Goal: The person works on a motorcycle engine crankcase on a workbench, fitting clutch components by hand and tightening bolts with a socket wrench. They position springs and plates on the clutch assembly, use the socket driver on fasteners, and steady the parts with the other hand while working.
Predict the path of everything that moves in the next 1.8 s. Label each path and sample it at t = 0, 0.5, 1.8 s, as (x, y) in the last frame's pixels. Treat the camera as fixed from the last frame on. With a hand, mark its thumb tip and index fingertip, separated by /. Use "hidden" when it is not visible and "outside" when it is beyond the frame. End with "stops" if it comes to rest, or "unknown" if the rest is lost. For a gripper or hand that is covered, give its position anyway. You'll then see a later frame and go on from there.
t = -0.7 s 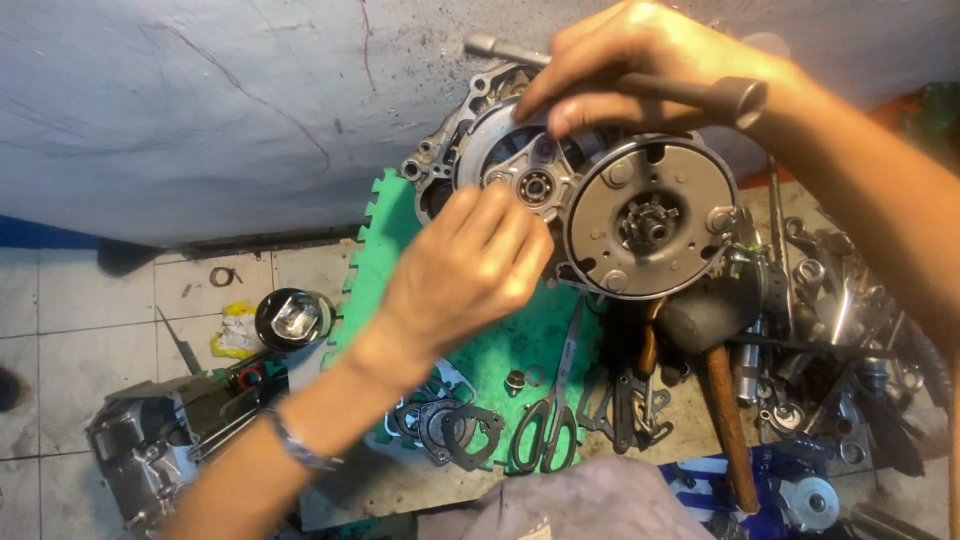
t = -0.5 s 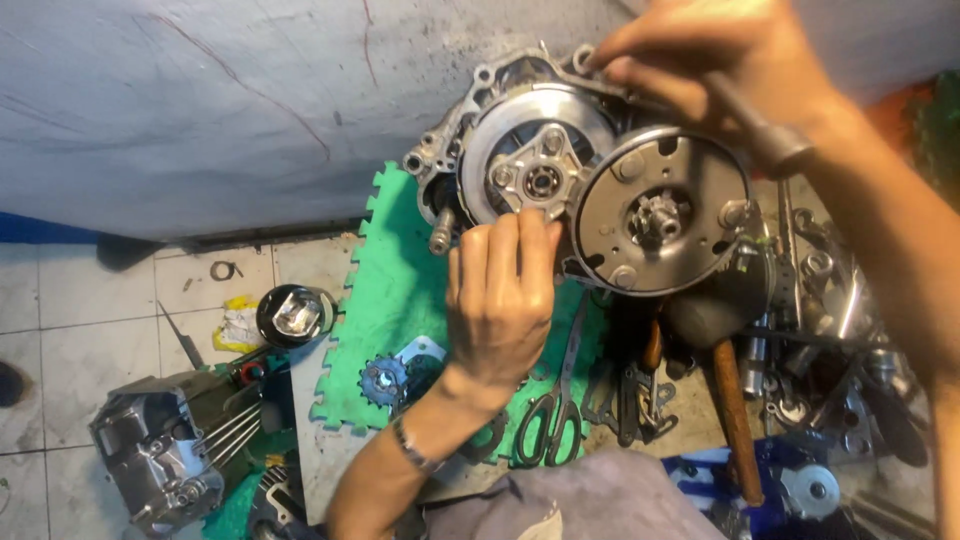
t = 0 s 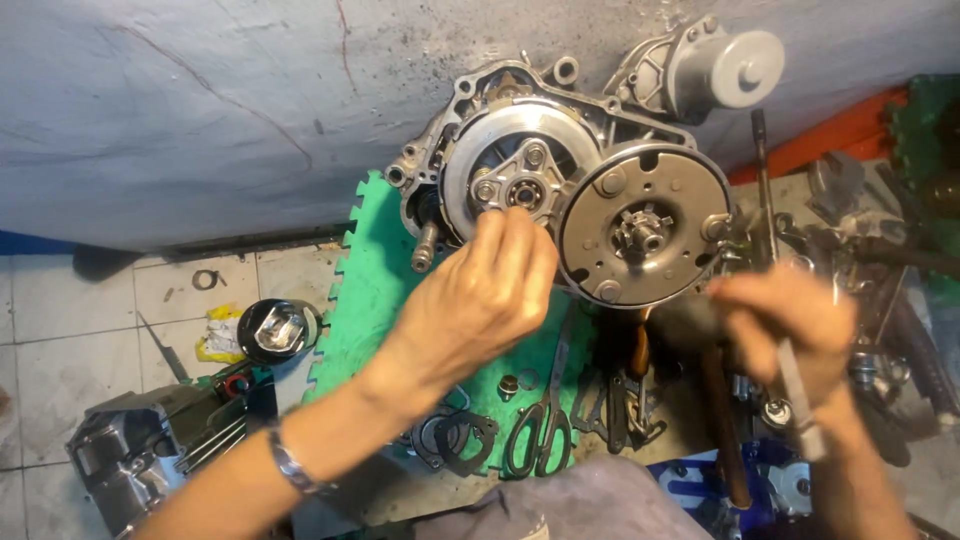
metal socket wrench: (786, 360) (650, 391) (554, 362)
left hand: (520, 260)/(526, 222) (529, 191)/(507, 170) (505, 158)/(514, 134)
right hand: (729, 298)/(718, 286) (637, 386)/(623, 365) (563, 373)/(526, 339)

